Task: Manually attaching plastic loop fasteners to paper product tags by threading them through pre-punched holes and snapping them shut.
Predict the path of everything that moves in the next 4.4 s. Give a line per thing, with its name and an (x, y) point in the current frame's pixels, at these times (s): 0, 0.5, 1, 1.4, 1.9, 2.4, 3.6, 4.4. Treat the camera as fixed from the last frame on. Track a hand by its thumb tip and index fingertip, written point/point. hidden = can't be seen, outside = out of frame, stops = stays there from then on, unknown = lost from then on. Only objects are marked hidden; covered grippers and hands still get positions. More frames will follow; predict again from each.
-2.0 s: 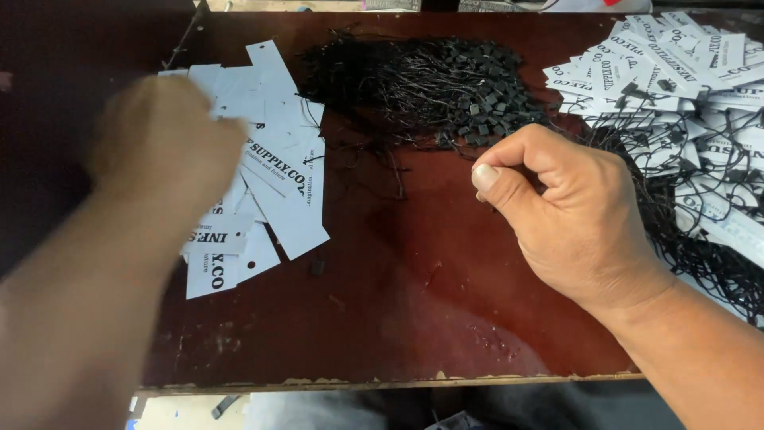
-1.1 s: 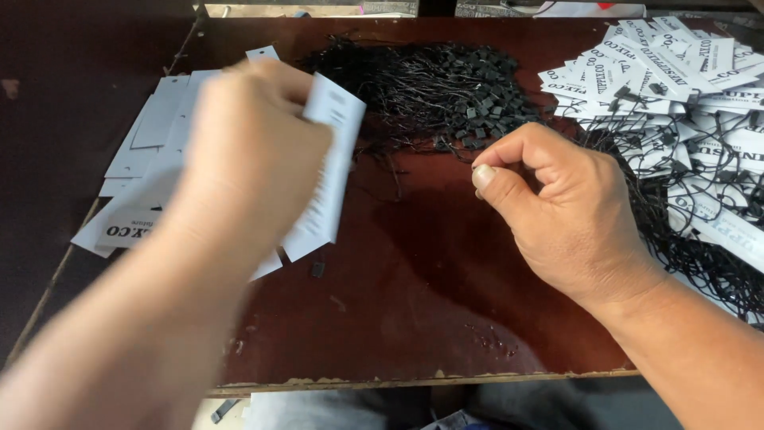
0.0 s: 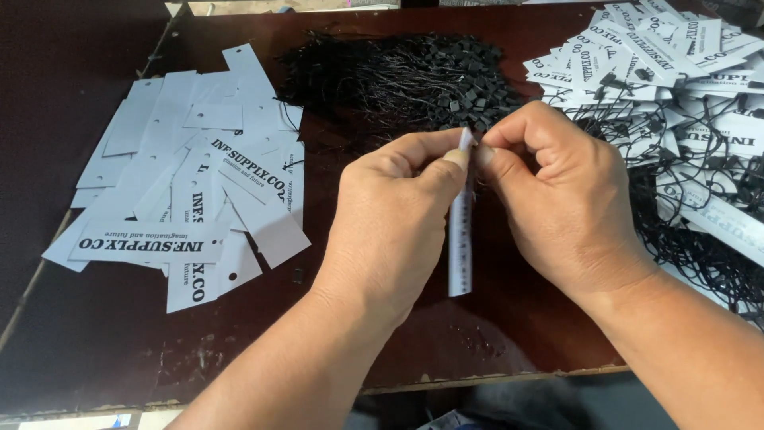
white printed paper tag: (460, 215) (457, 213) (554, 184) (546, 181) (562, 63) (615, 50) (633, 70) (633, 70)
black string loop fastener: (475, 143) (471, 146) (468, 152) (466, 156) (463, 161) (526, 141) hidden hidden
left hand: (465, 153)/(475, 137) (454, 152)/(476, 154) (455, 160)/(456, 178) (446, 158)/(444, 181) (397, 138)/(404, 149) (397, 172)/(396, 193) (392, 159)/(414, 165) (406, 172)/(417, 179)
right hand: (488, 152)/(488, 160) (478, 157)/(478, 168) (473, 157)/(465, 160) (472, 168)/(458, 146) (502, 132)/(493, 134) (573, 107)/(568, 111) (518, 132)/(509, 111) (491, 146)/(500, 158)

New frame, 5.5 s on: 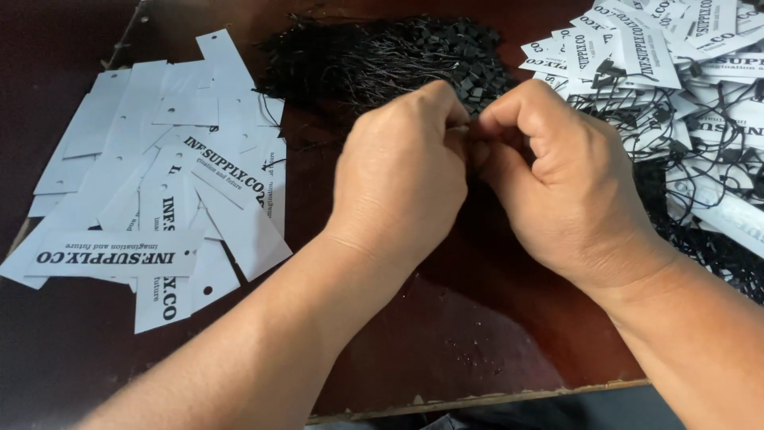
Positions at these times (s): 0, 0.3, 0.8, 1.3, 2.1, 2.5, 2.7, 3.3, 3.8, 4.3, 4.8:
white printed paper tag: hidden hidden hidden hidden hidden hidden hidden hidden hidden (156, 96) (437, 176)
black string loop fastener: (468, 127) (443, 143) (463, 139) (485, 134) (575, 148) (462, 158) (465, 137) (470, 193) (465, 207) (464, 211) (476, 193)
left hand: (442, 132)/(459, 137) (407, 125)/(407, 124) (375, 113)/(391, 104) (430, 154)/(452, 116) (389, 113)/(409, 108) (468, 132)/(453, 74) (450, 137)/(469, 137) (282, 87)/(263, 74) (134, 127)/(102, 109) (116, 121)/(144, 111) (412, 208)/(428, 166)
right hand: (489, 145)/(483, 138) (459, 170)/(479, 185) (458, 180)/(486, 194) (483, 138)/(502, 148) (603, 128)/(585, 106) (450, 170)/(443, 162) (455, 159)/(453, 159) (467, 154)/(471, 169) (461, 163)/(463, 179) (460, 163)/(462, 179) (480, 143)/(481, 158)

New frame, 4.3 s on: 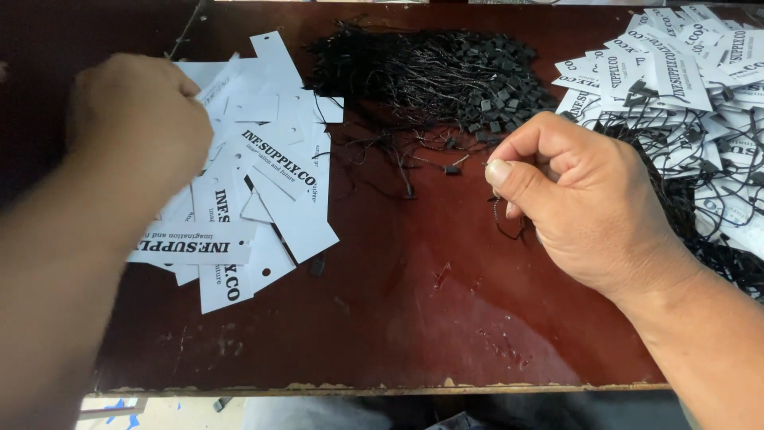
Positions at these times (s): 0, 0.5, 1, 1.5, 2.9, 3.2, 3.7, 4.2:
white printed paper tag: (215, 90) (480, 175) (492, 171) (496, 175) (537, 225) (529, 231) (568, 64) (589, 59)
black string loop fastener: (497, 213) (511, 195) (515, 193) (519, 193) hidden hidden (500, 175) (553, 162)
left hand: (178, 109)/(202, 102) (453, 202)/(468, 167) (481, 206)/(508, 146) (486, 215)/(523, 161) (504, 150)/(502, 164) (486, 148)/(481, 175) (440, 132)/(458, 145) (440, 137)/(442, 161)
right hand: (496, 167)/(497, 182) (518, 149)/(519, 163) (517, 151)/(519, 161) (524, 143)/(526, 159) (523, 174)/(509, 179) (512, 165)/(502, 173) (539, 134)/(542, 142) (586, 114)/(576, 143)

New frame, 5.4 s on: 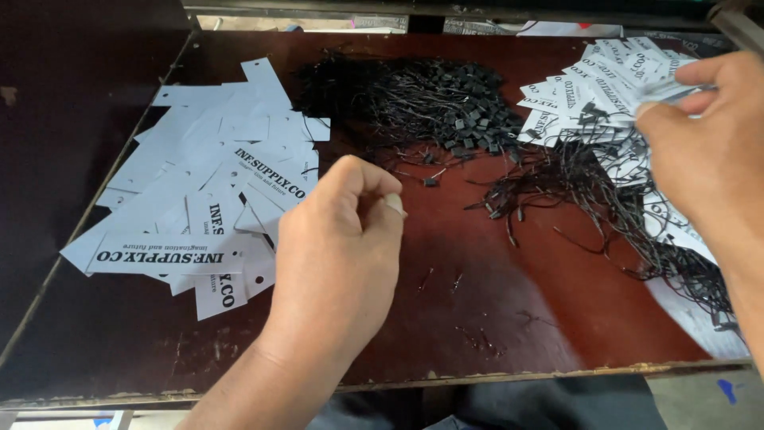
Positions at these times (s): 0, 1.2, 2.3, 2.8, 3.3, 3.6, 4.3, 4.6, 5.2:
white printed paper tag: (680, 86) (662, 87) stops
white printed paper tag: hidden hidden hidden hidden hidden hidden hidden (216, 158) (213, 113)
black string loop fastener: hidden (437, 189) (592, 181) (480, 152) (471, 181) (465, 179) (481, 214) stops
left hand: (385, 204)/(399, 207) (388, 193)/(396, 186) (381, 150)/(391, 157) (474, 160)/(464, 155) (463, 168)/(453, 168) (363, 139)/(344, 148) (215, 165)/(184, 152) (239, 166)/(207, 153) (221, 121)/(196, 95)
right hand: (646, 104)/(670, 80) (447, 188)/(463, 196) (603, 160)/(596, 148) (476, 191)/(463, 133) (459, 203)/(454, 190) (477, 183)/(472, 190) (473, 185)/(471, 196) stops

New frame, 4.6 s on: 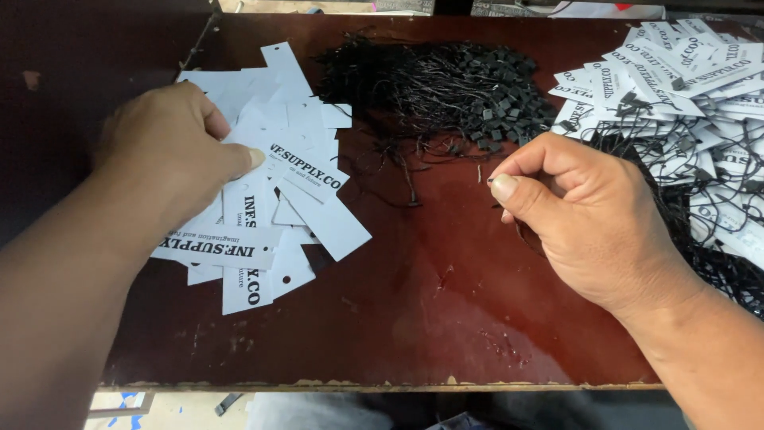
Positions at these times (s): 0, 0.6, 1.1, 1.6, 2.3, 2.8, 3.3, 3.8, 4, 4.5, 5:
white printed paper tag: (233, 149) (231, 103) (315, 107) (480, 130) (493, 216) (504, 231) (508, 254) (507, 257) (518, 100) (641, 56) outside
black string loop fastener: (507, 215) (507, 215) (509, 215) (514, 184) (528, 190) (518, 185) (507, 166) (490, 178) (510, 171) (557, 154) hidden
left hand: (256, 158)/(224, 144) (238, 110)/(214, 83) (301, 118)/(323, 106) (443, 144)/(466, 129) (491, 173)/(540, 156) (498, 171)/(524, 172) (484, 169)/(476, 188) (472, 156)/(467, 186) (440, 141)/(447, 167) (352, 128)/(355, 151) (394, 179)/(402, 184)
right hand: (500, 181)/(497, 197) (499, 182)/(496, 198) (497, 181)/(496, 195) (510, 162)/(517, 172) (539, 151)/(537, 163) (521, 166)/(517, 178) (508, 175)/(506, 197) (511, 186)/(503, 182) (509, 186)/(513, 186) (601, 119)/(594, 128) outside/(749, 66)

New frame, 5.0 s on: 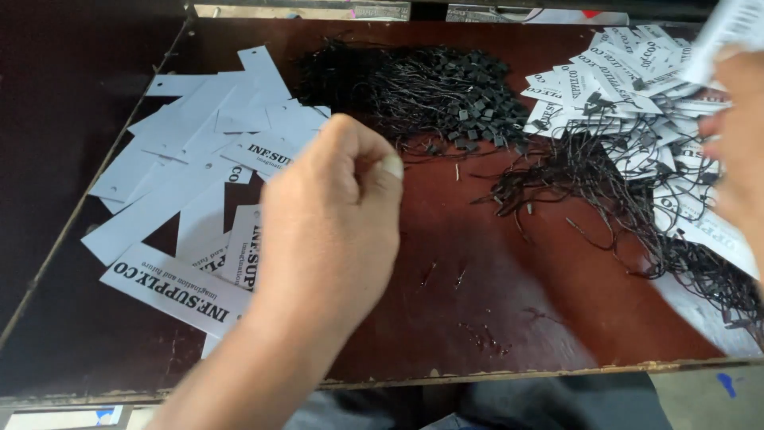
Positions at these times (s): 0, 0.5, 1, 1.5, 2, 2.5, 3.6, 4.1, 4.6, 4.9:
loose pile of white paper tags: (201, 185) (213, 185) (222, 179) (206, 168) stops
left hand: (376, 175)/(384, 180) (296, 234)/(261, 161) (281, 193)/(244, 119) (404, 213)/(379, 142) (304, 192)/(324, 156) (310, 194)/(329, 168) (436, 199)/(427, 180) (417, 203)/(408, 192) (448, 218)/(426, 181) (446, 219)/(424, 181)
right hand: (717, 85)/(702, 67) (549, 127)/(543, 107) (536, 147)/(521, 134) (477, 200)/(470, 179) (429, 226)/(416, 181) (430, 222)/(432, 207) (478, 178)/(465, 149) (540, 177)/(510, 169) (565, 181)/(533, 182) (545, 192)/(535, 193)

